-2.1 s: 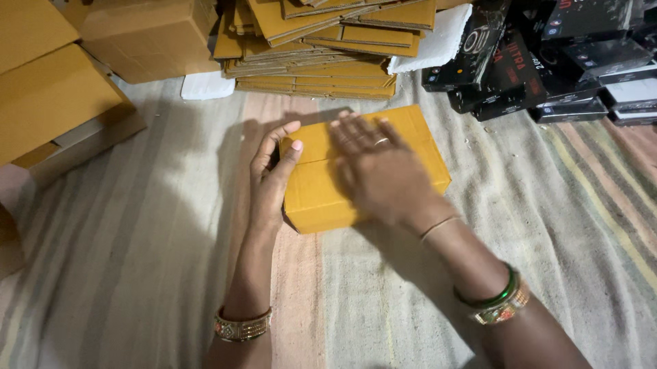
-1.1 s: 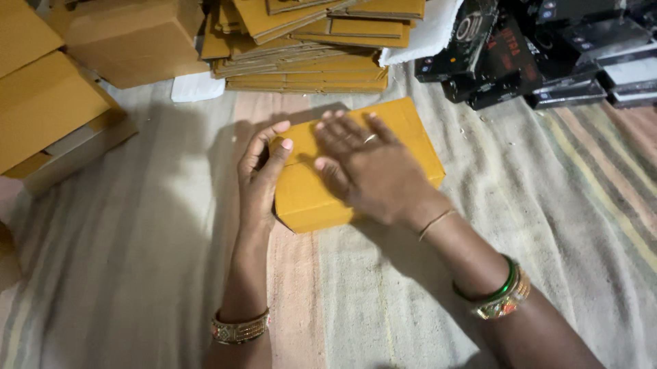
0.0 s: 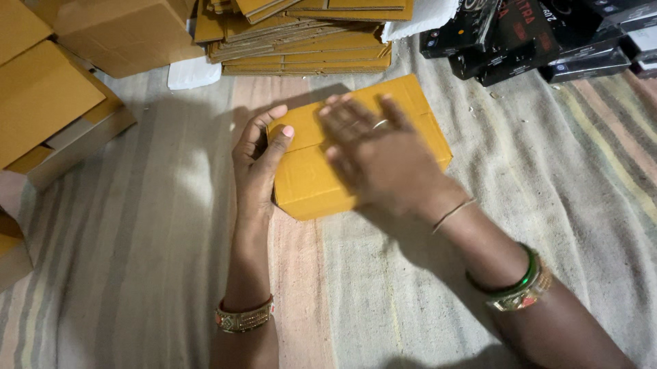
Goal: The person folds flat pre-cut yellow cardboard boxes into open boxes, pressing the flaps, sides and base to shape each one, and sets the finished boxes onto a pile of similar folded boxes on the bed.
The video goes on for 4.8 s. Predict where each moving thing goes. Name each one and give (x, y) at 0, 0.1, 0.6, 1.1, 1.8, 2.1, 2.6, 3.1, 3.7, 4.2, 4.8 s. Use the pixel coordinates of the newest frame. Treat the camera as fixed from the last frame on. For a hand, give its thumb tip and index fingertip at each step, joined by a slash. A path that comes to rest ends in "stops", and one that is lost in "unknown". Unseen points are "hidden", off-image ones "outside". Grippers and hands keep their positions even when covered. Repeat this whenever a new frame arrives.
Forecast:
small yellow cardboard box: (357, 147) (353, 148) (356, 148) (359, 151) (360, 148) (367, 142) (364, 141) (366, 140) (373, 138) (364, 140) (369, 134)
left hand: (289, 131)/(283, 112) (291, 130)/(285, 109) (376, 120)/(370, 82) (361, 109)/(331, 81) (340, 122)/(305, 90) (348, 137)/(322, 104) (377, 158)/(310, 123) (385, 158)/(354, 110) (311, 142)/(297, 146) (294, 136)/(309, 130) (286, 140)/(290, 128)
right hand: (337, 161)/(323, 111) (366, 131)/(359, 86) (384, 120)/(384, 82) (390, 121)/(388, 83) (402, 119)/(403, 76) (361, 164)/(357, 113) (393, 148)/(387, 119) (388, 139)/(374, 101) (424, 101)/(432, 89) (417, 107)/(419, 80) (482, 56)/(429, 79)

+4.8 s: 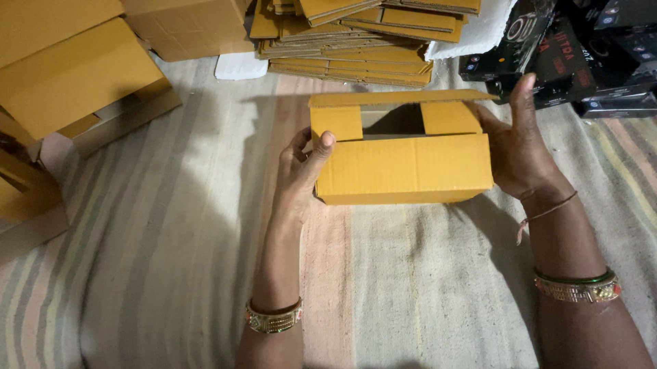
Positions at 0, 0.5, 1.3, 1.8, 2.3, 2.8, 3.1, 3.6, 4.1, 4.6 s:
small yellow cardboard box: (402, 147) (399, 152) (413, 157) (408, 160) (408, 162) (400, 161) (401, 170) (399, 172) (395, 181) (408, 183)
left hand: (328, 142)/(325, 132) (331, 142)/(331, 122) (355, 219)/(378, 180) (399, 207)/(354, 131) (369, 168)/(365, 166) (379, 189)/(322, 112) (369, 187)/(346, 168) (354, 183)/(343, 181) (350, 197)/(329, 161) (350, 207)/(333, 170)
right hand: (525, 87)/(464, 103) (468, 135)/(462, 96) (490, 119)/(487, 98) (461, 154)/(448, 124) (471, 137)/(454, 125) (441, 156)/(457, 86) (437, 157)/(440, 108) (440, 138)/(445, 119) (441, 143)/(453, 129) (354, 213)/(347, 172)

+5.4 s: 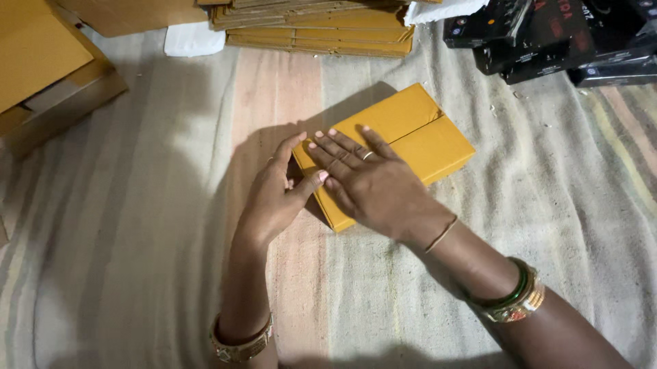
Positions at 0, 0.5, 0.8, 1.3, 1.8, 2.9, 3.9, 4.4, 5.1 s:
small yellow cardboard box: (382, 156) (376, 157) (384, 154) (376, 154) (379, 152) (388, 143) (384, 142) (383, 143) (379, 144)
left hand: (325, 174)/(303, 132) (330, 173)/(306, 133) (330, 171)/(307, 128) (333, 173)/(305, 132) (324, 173)/(295, 131) (347, 139)/(284, 84) (425, 195)/(398, 84) (377, 198)/(330, 93) (455, 186)/(431, 84)
right hand: (327, 186)/(317, 146) (414, 111)/(417, 66) (326, 186)/(311, 148) (425, 100)/(434, 82) (412, 108)/(425, 131) (447, 96)/(436, 86) (440, 100)/(427, 90) (436, 97)/(433, 87) (448, 95)/(428, 84)

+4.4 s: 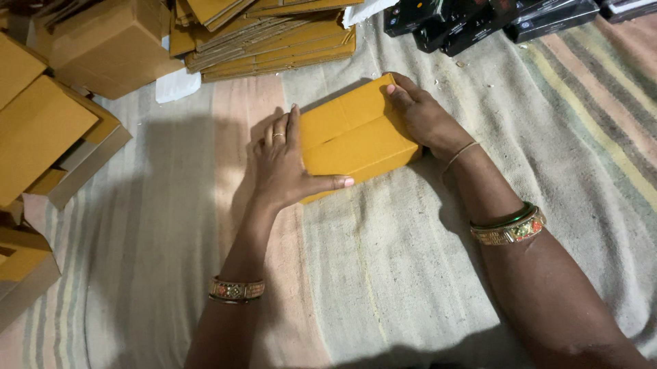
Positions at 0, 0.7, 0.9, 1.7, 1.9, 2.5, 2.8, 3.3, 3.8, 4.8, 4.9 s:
small yellow cardboard box: (351, 136) (350, 138) (349, 137) (357, 133) (363, 131) (362, 133) (361, 132) (357, 132) (356, 128) (370, 109) (370, 108)
left hand: (354, 188)/(295, 104) (429, 162)/(385, 74) (427, 163)/(376, 75) (331, 161)/(330, 136) (331, 158)/(319, 135) (324, 159)/(311, 136) (325, 157)/(312, 135) (322, 154)/(319, 133) (325, 154)/(306, 125) (352, 171)/(312, 119) (349, 169)/(313, 119)
right hand: (385, 85)/(388, 75) (397, 80)/(384, 74) (402, 92)/(398, 89) (393, 70)/(403, 31) (335, 149)/(317, 118) (343, 149)/(318, 120) (402, 90)/(390, 59) (370, 128)/(356, 98) (345, 126)/(331, 118) (336, 137)/(329, 121) (317, 167)/(302, 148)

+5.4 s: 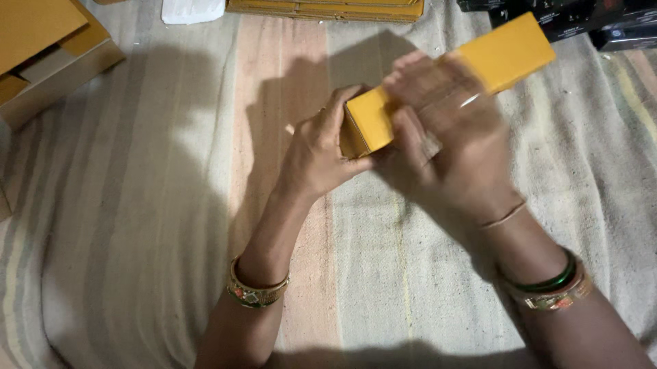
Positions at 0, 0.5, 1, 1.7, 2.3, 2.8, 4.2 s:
small yellow cardboard box: (447, 87) (440, 116) (431, 118) (437, 115) (428, 83) (399, 101) (390, 100)
left hand: (382, 152)/(358, 87) (387, 138)/(390, 104) (371, 120)/(382, 102) (360, 120)/(372, 98) (388, 141)/(365, 101) (359, 116)/(348, 105) (356, 109)/(346, 102)
right hand: (411, 120)/(398, 98) (478, 66)/(466, 80) (479, 60)/(467, 80) (423, 101)/(416, 95) (500, 51)/outside (415, 81)/(412, 38) (450, 67)/(462, 25)

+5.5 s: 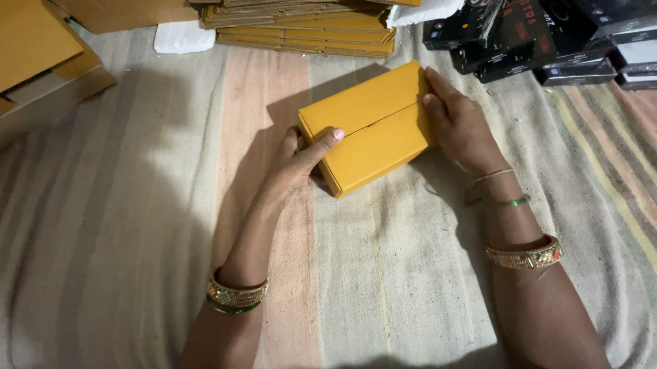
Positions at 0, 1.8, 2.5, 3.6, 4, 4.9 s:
flat yellow cardboard box blank: hidden outside (357, 47) (368, 73) (368, 58) (383, 102)
flat yellow cardboard box blank: hidden hidden (338, 105) (241, 56) stops
left hand: (337, 133)/(317, 127) outside (276, 85)/(222, 52) (373, 138)/(325, 43) (349, 111)/(256, 38) (292, 100)/(297, 102)
right hand: (429, 97)/(432, 69) (426, 94)/(413, 94) (427, 100)/(416, 103) (450, 88)/(482, 57) (435, 98)/(473, 64) (554, 63)/(485, 64)

